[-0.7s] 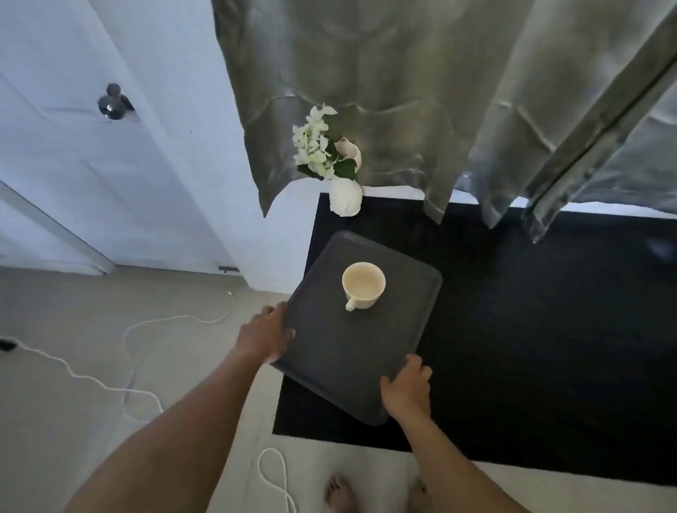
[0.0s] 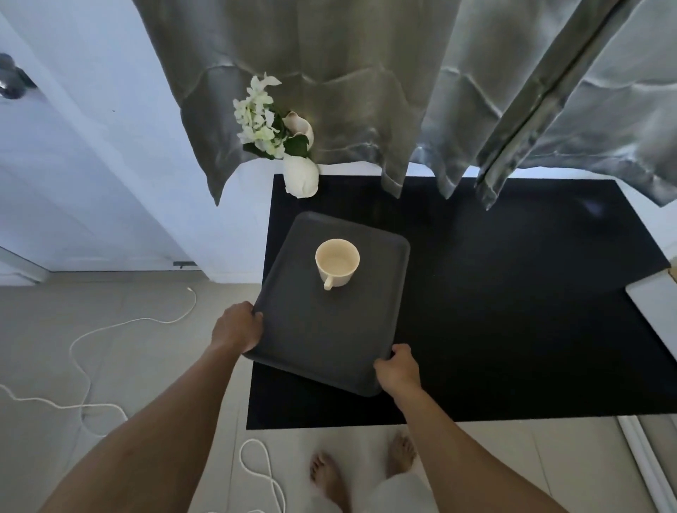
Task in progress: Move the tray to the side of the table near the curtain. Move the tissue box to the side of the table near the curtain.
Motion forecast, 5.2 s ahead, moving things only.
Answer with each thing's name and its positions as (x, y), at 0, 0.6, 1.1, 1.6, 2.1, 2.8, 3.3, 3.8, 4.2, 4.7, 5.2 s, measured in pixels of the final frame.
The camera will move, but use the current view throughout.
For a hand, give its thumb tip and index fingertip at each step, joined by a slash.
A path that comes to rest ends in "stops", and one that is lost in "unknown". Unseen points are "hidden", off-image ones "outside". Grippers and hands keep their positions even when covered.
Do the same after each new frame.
dark gray tray: (331, 301) (393, 283) (396, 251) (388, 240) stops
cream cup: (337, 262) (394, 248) (391, 220) (382, 208) stops
white tissue box with wooden lid: (658, 307) (658, 307) (658, 307) (658, 307) (658, 307) (658, 307) (658, 307) (658, 307) (665, 322) (656, 314) (608, 271)
left hand: (257, 309)/(251, 313) (327, 304)/(332, 317) (338, 274)/(342, 288) (332, 259)/(338, 270) (365, 237)/(363, 243) (462, 276)/(470, 285) (640, 281)/(638, 284) outside outside outside (645, 252)/(613, 240)
right hand: (380, 361)/(391, 351) (462, 316)/(468, 319) (470, 270)/(463, 278) (459, 252)/(451, 260) (460, 228)/(449, 238) (564, 299)/(551, 300) outside outside outside outside outside

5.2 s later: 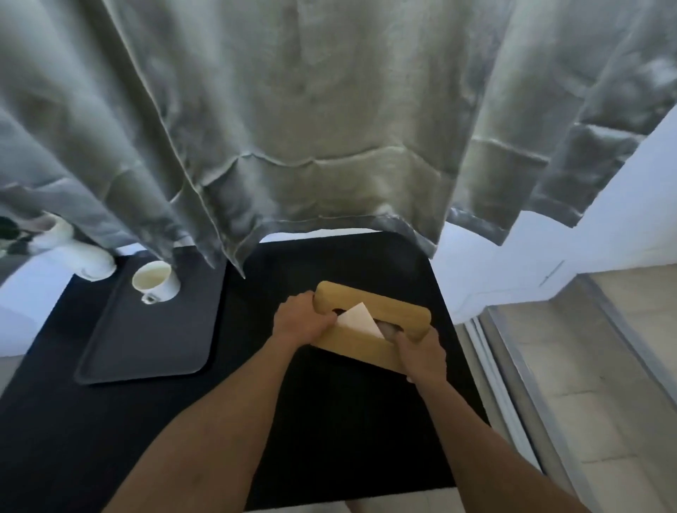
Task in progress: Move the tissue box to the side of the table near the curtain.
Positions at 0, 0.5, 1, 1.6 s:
white tissue box with wooden lid: (368, 328) (339, 296) (330, 256) (325, 239)
left hand: (336, 314)/(320, 302) (307, 281)/(294, 282) (297, 238)/(286, 242) (289, 218)/(279, 224)
right hand: (383, 322)/(416, 326) (352, 279)/(373, 283) (344, 236)/(359, 238) (337, 218)/(352, 219)

